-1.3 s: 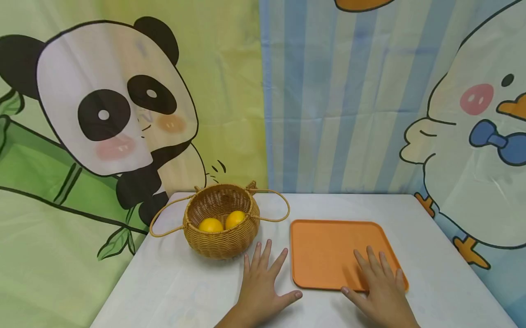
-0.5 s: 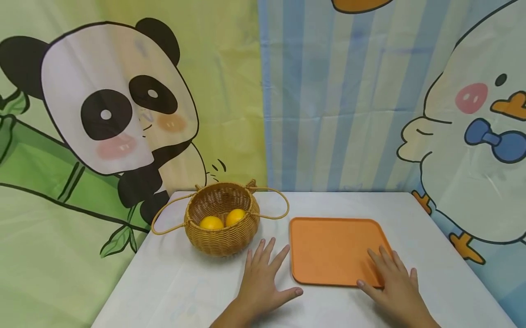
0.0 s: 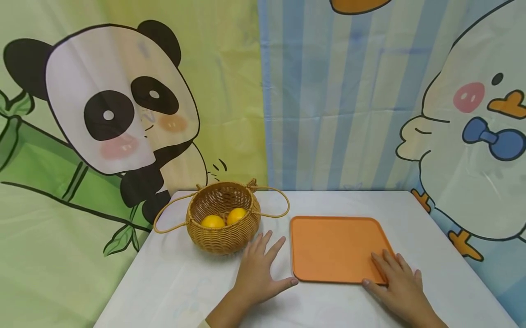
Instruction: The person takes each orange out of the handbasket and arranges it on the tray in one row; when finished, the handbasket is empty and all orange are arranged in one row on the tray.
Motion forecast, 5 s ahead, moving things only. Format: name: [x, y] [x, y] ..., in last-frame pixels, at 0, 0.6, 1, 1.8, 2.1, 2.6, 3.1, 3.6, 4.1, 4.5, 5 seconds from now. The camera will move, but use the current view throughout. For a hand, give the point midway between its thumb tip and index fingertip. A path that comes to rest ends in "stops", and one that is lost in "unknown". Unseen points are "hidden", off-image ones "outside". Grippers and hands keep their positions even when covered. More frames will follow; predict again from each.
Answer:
left hand: [289, 260] [286, 249] [284, 241] [264, 216] [258, 211] [251, 205] [243, 197] [237, 194] [236, 196] [239, 202] [240, 205]

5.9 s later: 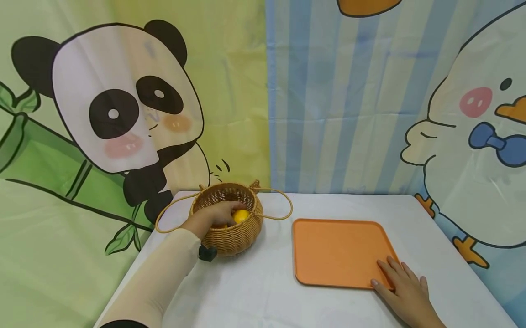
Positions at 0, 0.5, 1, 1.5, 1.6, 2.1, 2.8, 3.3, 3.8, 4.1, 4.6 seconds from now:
orange: [241, 217] [241, 216] [242, 214] [243, 211] [242, 210] [241, 209] [239, 199] [247, 191] [270, 191] [284, 193] [311, 198]
left hand: [240, 219] [240, 219] [241, 216] [242, 211] [241, 210] [240, 208] [236, 195] [241, 186] [261, 187] [274, 188] [299, 193]

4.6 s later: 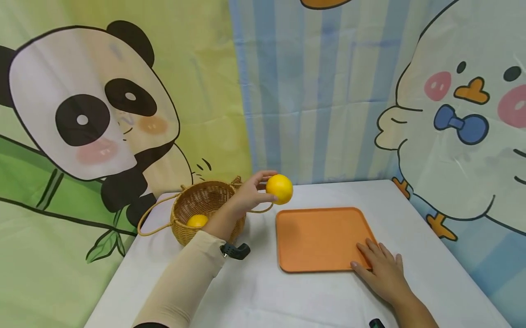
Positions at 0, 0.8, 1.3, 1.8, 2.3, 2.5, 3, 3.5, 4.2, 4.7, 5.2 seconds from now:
orange: [279, 190] [301, 199] [304, 207] [301, 212] stops
left hand: [276, 186] [298, 197] [302, 204] [300, 210] [299, 211] [299, 210] [301, 210] [301, 210] [300, 207] [299, 204] [302, 201]

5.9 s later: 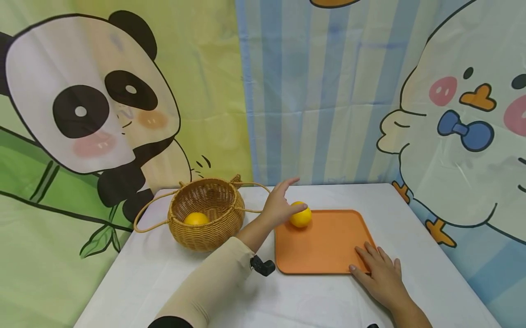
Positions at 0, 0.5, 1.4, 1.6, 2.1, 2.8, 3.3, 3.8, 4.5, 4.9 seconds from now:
left hand: [302, 192] [289, 184] [243, 173] [237, 173] [227, 176] [214, 186] [213, 196] [210, 208] [207, 215] [210, 215]

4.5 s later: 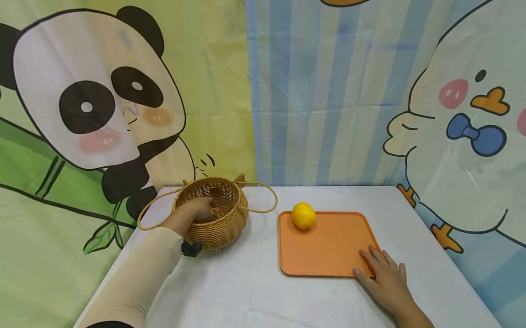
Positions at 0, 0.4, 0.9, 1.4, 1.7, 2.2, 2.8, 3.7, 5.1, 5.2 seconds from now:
orange: hidden hidden [215, 207] [219, 198] [224, 192] [241, 185] [262, 185] [298, 191] [332, 201] [334, 202]
left hand: [211, 214] [213, 214] [218, 200] [220, 188] [221, 182] [238, 176] [259, 175] [296, 181] [334, 193] [336, 195]

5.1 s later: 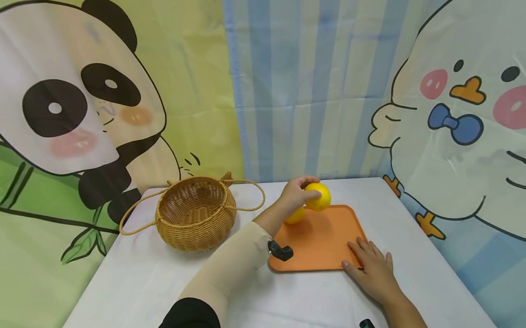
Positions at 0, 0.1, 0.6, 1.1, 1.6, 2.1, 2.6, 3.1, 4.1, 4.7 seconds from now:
orange: [317, 197] [319, 198] [329, 205] [333, 211] [332, 213] [331, 214] [330, 211] [331, 211] [335, 210] [336, 210]
left hand: [321, 188] [323, 190] [333, 199] [337, 204] stops

